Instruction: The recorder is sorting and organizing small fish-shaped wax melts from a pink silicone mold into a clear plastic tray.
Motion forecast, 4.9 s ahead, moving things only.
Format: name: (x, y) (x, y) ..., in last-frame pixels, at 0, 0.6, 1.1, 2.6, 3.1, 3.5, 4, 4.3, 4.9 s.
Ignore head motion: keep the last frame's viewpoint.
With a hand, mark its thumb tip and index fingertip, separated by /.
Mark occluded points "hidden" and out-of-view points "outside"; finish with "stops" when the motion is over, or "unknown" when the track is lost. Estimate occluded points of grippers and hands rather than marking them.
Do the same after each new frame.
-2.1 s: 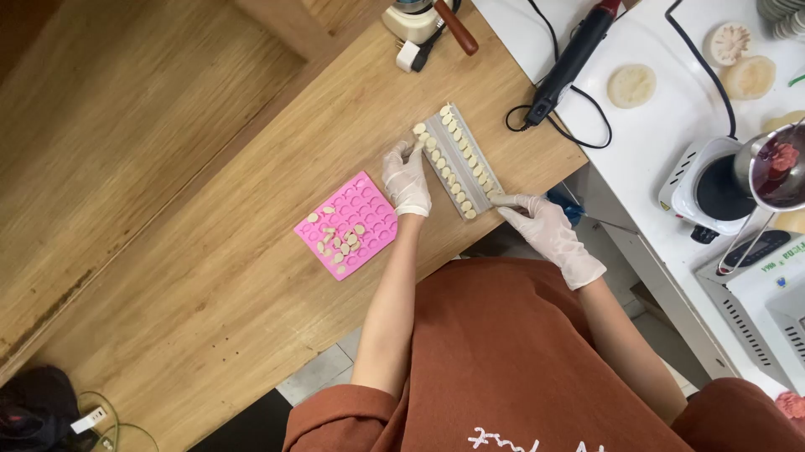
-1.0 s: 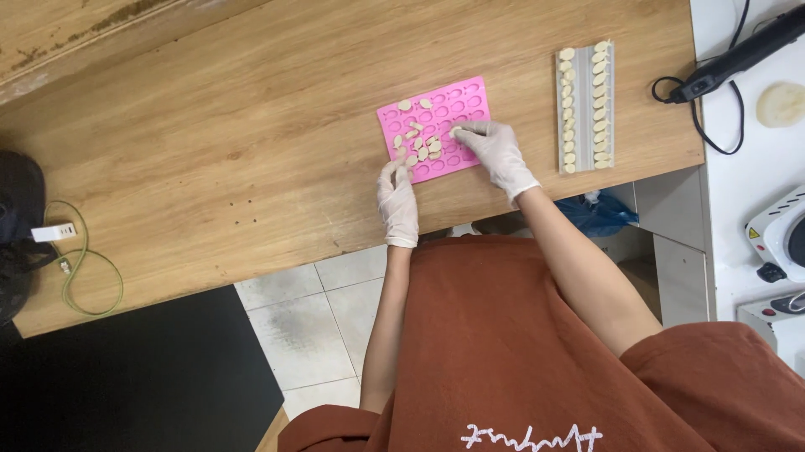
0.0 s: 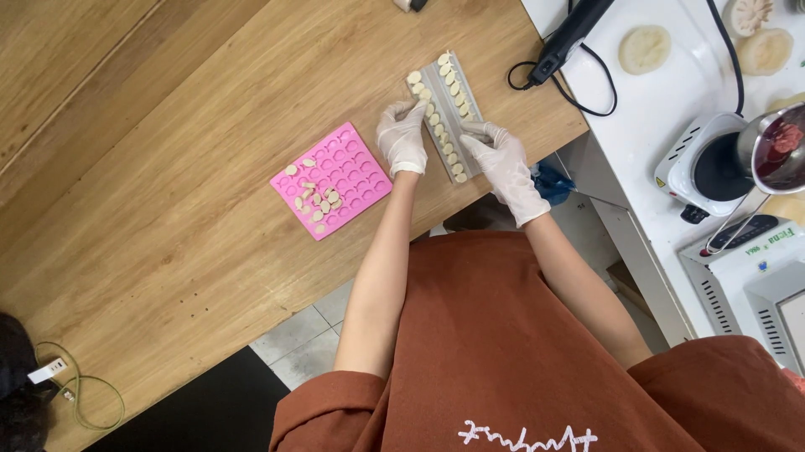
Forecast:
cream fish-shaped wax melt: hidden hidden hidden (413, 169) (426, 129) (422, 108) (420, 109) hidden hidden
left hand: (423, 101)/(413, 101) (422, 101)/(410, 103) (357, 177)/(358, 176) (408, 160)/(404, 154) (420, 125)/(414, 122) (394, 124)/(400, 125) (391, 140)/(395, 141) (357, 198)/(361, 195) (333, 220)/(337, 214)
right hand: (463, 140)/(463, 127) (462, 134)/(463, 121) (422, 158)/(418, 146) (414, 178)/(413, 161) (427, 139)/(426, 120) (424, 118)/(422, 94) (426, 122)/(423, 95) (376, 170)/(370, 155) (331, 196)/(331, 186)

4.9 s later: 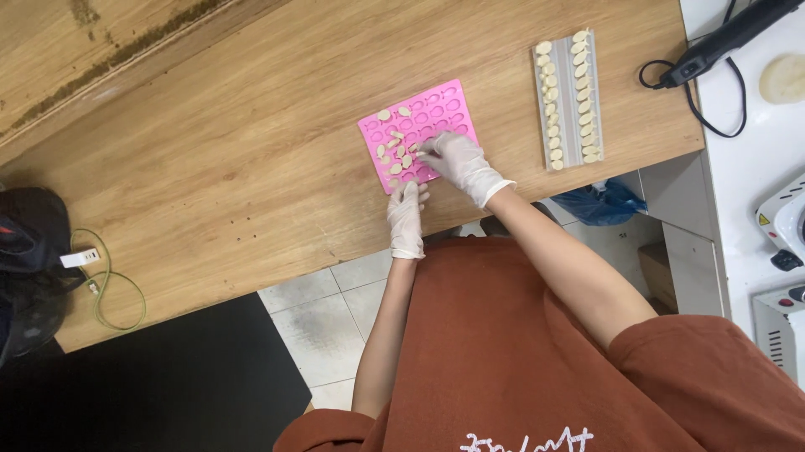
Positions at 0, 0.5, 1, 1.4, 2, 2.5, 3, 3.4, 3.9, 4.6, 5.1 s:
cream fish-shaped wax melt: (419, 153) (498, 164) (566, 118) (562, 103) hidden hidden hidden hidden hidden hidden hidden
cream fish-shaped wax melt: hidden (408, 157) (408, 157) (408, 157) (408, 157) (401, 162) (432, 171) (490, 169) (574, 131) (582, 120) (569, 113)
left hand: (412, 184)/(416, 179) (497, 165)/(493, 167) (539, 124)/(531, 127) (514, 135)/(511, 139) (460, 164)/(461, 163) (406, 200)/(408, 194) (425, 169)/(427, 169) (486, 157)/(487, 166) (553, 109)/(524, 106) (555, 107)/(542, 107) (552, 103)/(537, 113)
right hand: (423, 158)/(425, 148) (506, 174)/(505, 159) (559, 131)/(564, 113) (563, 115)/(562, 92) (541, 123)/(543, 105) (408, 172)/(402, 152) (429, 181)/(434, 173) (488, 181)/(497, 160) (567, 141)/(581, 122) (573, 133)/(587, 115) (567, 123)/(572, 102)

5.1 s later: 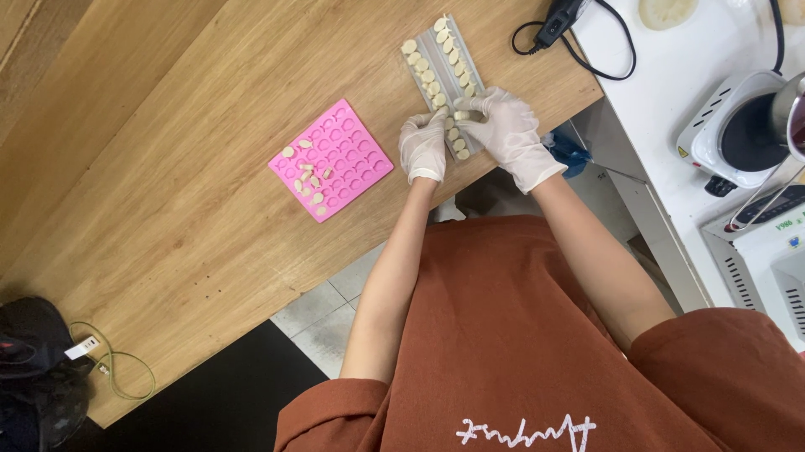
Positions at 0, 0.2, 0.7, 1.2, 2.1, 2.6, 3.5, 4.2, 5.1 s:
cream fish-shaped wax melt: (460, 116) (451, 113) (445, 107) (450, 107) hidden hidden hidden hidden hidden
cream fish-shaped wax melt: (327, 172) (327, 172) (327, 172) (327, 172) (327, 172) (327, 172) (326, 181) (394, 205) (479, 190)
left hand: (443, 110)/(436, 121) (438, 111)/(433, 122) (421, 133)/(422, 139) (415, 140)/(416, 145) (386, 175)/(383, 174) (342, 212)/(345, 210) (326, 204)/(333, 197) (400, 211)/(398, 191) (461, 192)/(444, 178)
right hand: (461, 126)/(459, 105) (452, 122)/(448, 101) (452, 117)/(444, 95) (455, 115)/(446, 96) (458, 125)/(449, 101) (341, 179)/(327, 163) (329, 188)/(329, 180) (402, 218)/(384, 204) (487, 196)/(477, 186)

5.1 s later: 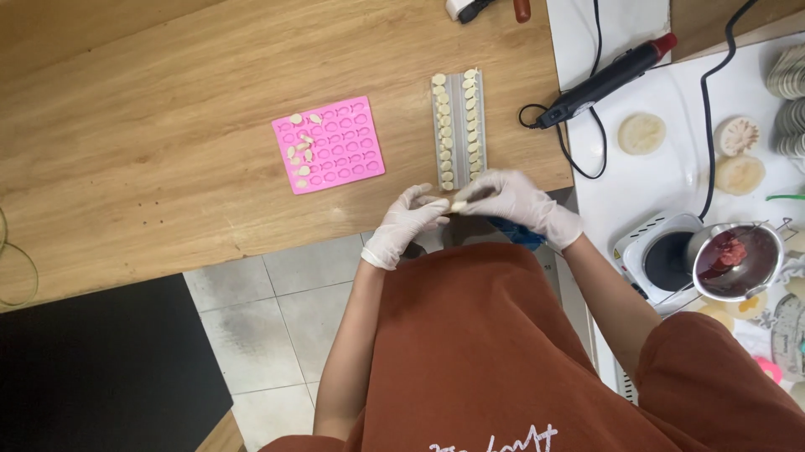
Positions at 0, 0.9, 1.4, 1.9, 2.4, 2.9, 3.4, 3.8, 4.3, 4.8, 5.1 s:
cream fish-shaped wax melt: (459, 206) (476, 104) (476, 100) (478, 98) (474, 99) (475, 98) hidden hidden hidden hidden hidden
cream fish-shaped wax melt: (303, 171) (303, 171) (303, 171) (303, 171) (303, 171) (303, 171) (303, 171) (303, 171) (308, 167) (366, 177) (414, 171)
left hand: (441, 202)/(428, 187) (393, 229)/(384, 219) (393, 229)/(385, 219) (391, 229)/(384, 219) (390, 228)/(383, 219) (388, 229)/(381, 220) (377, 222)/(372, 215) (338, 210)/(340, 205) (322, 219)/(327, 213) (362, 179)/(366, 172) (408, 168)/(412, 167)
right hand: (464, 213)/(458, 202) (478, 111)/(478, 97) (479, 109)/(483, 94) (481, 105)/(481, 92) (484, 105)/(479, 94) (476, 107)/(473, 94) (451, 114)/(455, 94) (317, 175)/(311, 162) (319, 174)/(319, 168) (366, 184)/(368, 173) (424, 171)/(424, 164)

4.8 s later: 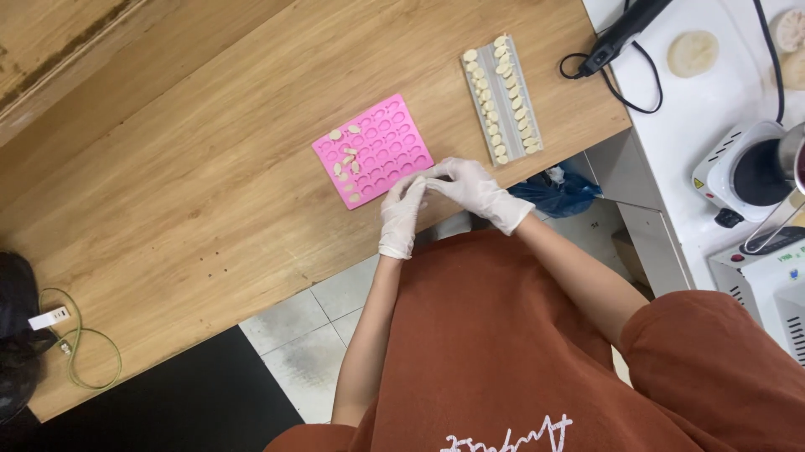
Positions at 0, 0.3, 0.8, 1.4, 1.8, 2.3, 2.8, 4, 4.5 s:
cream fish-shaped wax melt: (424, 178) (467, 162) (469, 132) (472, 127) hidden hidden hidden hidden hidden
cream fish-shaped wax melt: (347, 159) (347, 159) (347, 159) (347, 159) (347, 159) (347, 159) (338, 165) (454, 168) (479, 161)
left hand: (420, 181)/(419, 175) (462, 160)/(463, 159) (469, 133)/(461, 134) (471, 126)/(464, 130) (440, 156)/(437, 159) (371, 199)/(370, 196) (347, 167)/(340, 162) (449, 176)/(449, 168) (442, 158)/(471, 164)
right hand: (428, 184)/(426, 174) (483, 157)/(480, 150) (537, 142)/(533, 133) (516, 144)/(514, 135) (486, 144)/(483, 130) (480, 155)/(478, 143) (445, 177)/(443, 164) (467, 178)/(454, 159) (490, 166)/(483, 151)

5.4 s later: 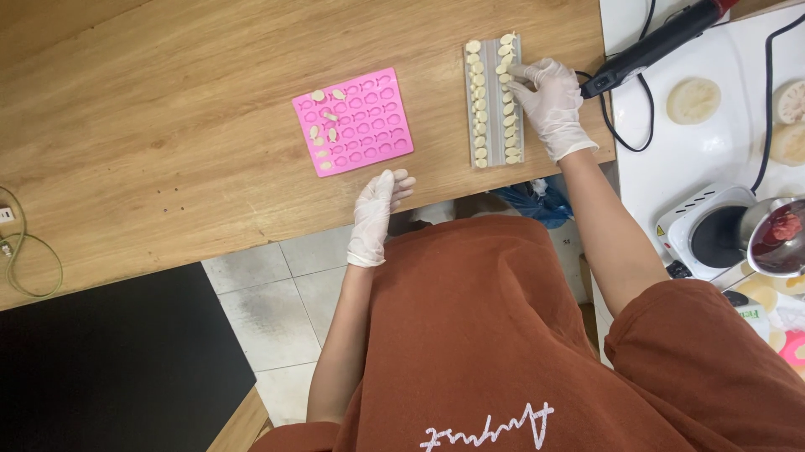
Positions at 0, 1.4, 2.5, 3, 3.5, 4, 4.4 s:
right hand: (507, 90)/(511, 70) (512, 88)/(517, 78) (505, 86)/(502, 51) (505, 82)/(513, 56) (508, 86)/(509, 60) (515, 80)/(516, 52) (516, 82)/(519, 50)

